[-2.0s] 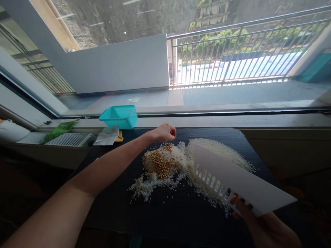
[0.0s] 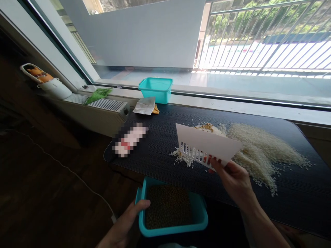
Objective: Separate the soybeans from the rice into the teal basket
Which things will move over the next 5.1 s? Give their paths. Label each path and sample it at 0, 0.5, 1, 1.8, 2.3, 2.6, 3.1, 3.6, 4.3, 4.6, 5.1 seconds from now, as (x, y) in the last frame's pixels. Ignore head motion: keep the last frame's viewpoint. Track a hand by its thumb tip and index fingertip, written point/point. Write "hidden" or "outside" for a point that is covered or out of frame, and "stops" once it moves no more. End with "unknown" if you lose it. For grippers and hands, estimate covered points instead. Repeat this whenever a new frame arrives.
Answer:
white slotted plastic scraper: (205, 146) (204, 147) (207, 150) (199, 155) (202, 157) (210, 143) (203, 143) (202, 147) (198, 149) (199, 148) (189, 152)
teal basket with soybeans: (172, 207) (171, 205) (170, 203) (169, 201) (170, 201) (169, 201) (169, 201) (170, 201) (167, 200) (165, 198) (160, 196)
right hand: (211, 160)/(208, 157) (210, 162)/(207, 158) (211, 164)/(208, 160) (206, 171)/(202, 168) (208, 172)/(205, 169) (210, 156)/(209, 154) (205, 155)/(205, 153) (206, 159)/(205, 157) (202, 162)/(200, 159) (203, 161)/(201, 158) (192, 166)/(191, 162)

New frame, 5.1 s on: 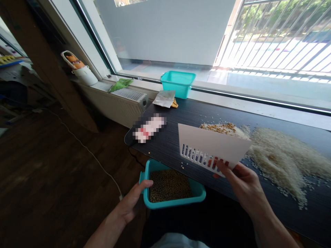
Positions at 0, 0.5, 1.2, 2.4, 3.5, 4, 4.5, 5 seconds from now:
white slotted plastic scraper: (211, 148) (136, 148) (207, 171) (229, 140) (223, 147) (212, 148) (202, 149) (196, 160)
teal basket with soybeans: (173, 185) (151, 173) (178, 198) (184, 197) (185, 196) (183, 193) (181, 193) (180, 192)
left hand: (153, 181)/(157, 179) (134, 173)/(139, 171) (155, 191)/(160, 185) (163, 187)/(165, 184) (163, 187)/(166, 184) (161, 187)/(165, 183) (160, 186)/(163, 182) (158, 186)/(161, 183)
right hand: (215, 161)/(211, 158) (153, 147)/(146, 149) (218, 185)/(212, 180) (233, 152)/(231, 151) (231, 158)/(226, 156) (219, 160)/(215, 158) (211, 160)/(207, 158) (206, 172)/(200, 170)

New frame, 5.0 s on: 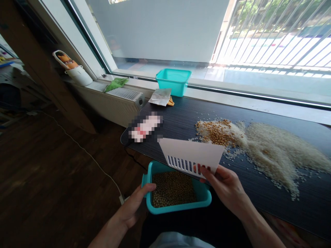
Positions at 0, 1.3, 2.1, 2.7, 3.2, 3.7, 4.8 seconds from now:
white slotted plastic scraper: (191, 156) (226, 166) (268, 147) (264, 154) (270, 165) (261, 161) (269, 195)
teal basket with soybeans: (177, 189) (187, 199) (217, 216) (210, 208) stops
left hand: (155, 184)/(159, 181) (166, 189)/(170, 186) (191, 195)/(193, 194) (186, 190)/(187, 189) (187, 191)/(189, 190) stops
right hand: (200, 168)/(195, 166) (240, 181)/(233, 177) (274, 160)/(268, 158) (272, 167)/(264, 163) (283, 179)/(275, 177) (271, 176)/(263, 173) (284, 211)/(276, 206)

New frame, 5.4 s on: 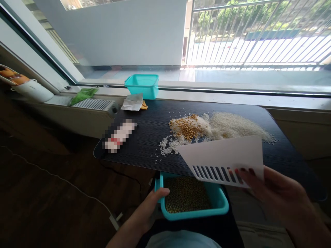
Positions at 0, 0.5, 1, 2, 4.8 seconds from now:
white slotted plastic scraper: (225, 161) (156, 154) (175, 160) (228, 167) (241, 131)
teal basket with soybeans: (191, 196) hidden hidden (206, 197) (204, 201)
right hand: (237, 171)/(231, 165) (161, 168)/(157, 165) (182, 176)/(176, 171) (248, 185)/(227, 177) (249, 142)/(244, 142)

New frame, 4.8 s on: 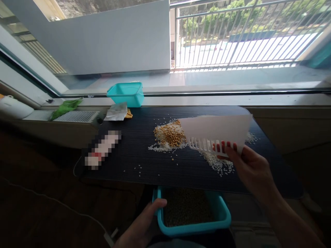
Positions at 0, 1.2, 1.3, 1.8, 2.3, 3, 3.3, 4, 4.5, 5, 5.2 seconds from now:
white slotted plastic scraper: (217, 135) (130, 174) (139, 179) (212, 171) (216, 135) (204, 141) (207, 139) (205, 146) (209, 148) (206, 165) (214, 151)
teal basket with soybeans: (191, 210) (142, 212) (143, 213) (166, 211) (183, 210) (184, 209) (184, 207) (182, 206) stops
left hand: (161, 199)/(168, 198) (117, 217)/(129, 209) (118, 218)/(129, 210) (139, 210)/(150, 205) (154, 200)/(164, 198) (155, 198)/(163, 195) (157, 196)/(164, 194) (156, 198)/(162, 194) stops
right hand: (225, 146)/(222, 146) (133, 152)/(129, 153) (140, 158)/(136, 158) (205, 149)/(199, 147) (229, 119)/(227, 118) (210, 154)/(211, 153) (210, 154)/(210, 153) (210, 160)/(210, 159) (213, 162)/(213, 161) (214, 178)/(213, 174) (217, 167)/(216, 165)

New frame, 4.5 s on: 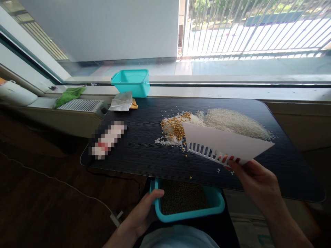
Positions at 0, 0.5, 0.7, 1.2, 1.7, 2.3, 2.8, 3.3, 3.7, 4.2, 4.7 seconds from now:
white slotted plastic scraper: (223, 145) (218, 162) (229, 148) (210, 135) (210, 144) (187, 148) (199, 155) (215, 132) (212, 136) (197, 141) (200, 154)
teal basket with soybeans: (187, 198) (187, 199) (187, 199) (187, 198) (187, 198) (177, 194) (177, 194) (183, 197) (183, 197) (181, 195) (177, 193)
left hand: (163, 190)/(169, 188) (163, 190)/(168, 188) (163, 190)/(168, 189) (163, 189)/(168, 187) (163, 189)/(168, 188) (155, 187)/(161, 185) (154, 187)/(161, 185) (161, 189)/(165, 187) (161, 189)/(166, 188) (158, 187)/(164, 185) (155, 187)/(160, 184)
right hand: (227, 160)/(227, 158) (228, 176)/(226, 172) (232, 165)/(231, 163) (215, 149)/(214, 147) (218, 158)/(217, 155) (199, 160)/(195, 158) (210, 168)/(208, 163) (220, 146)/(220, 145) (219, 149)/(217, 147) (205, 153)/(204, 152) (210, 166)/(208, 162)

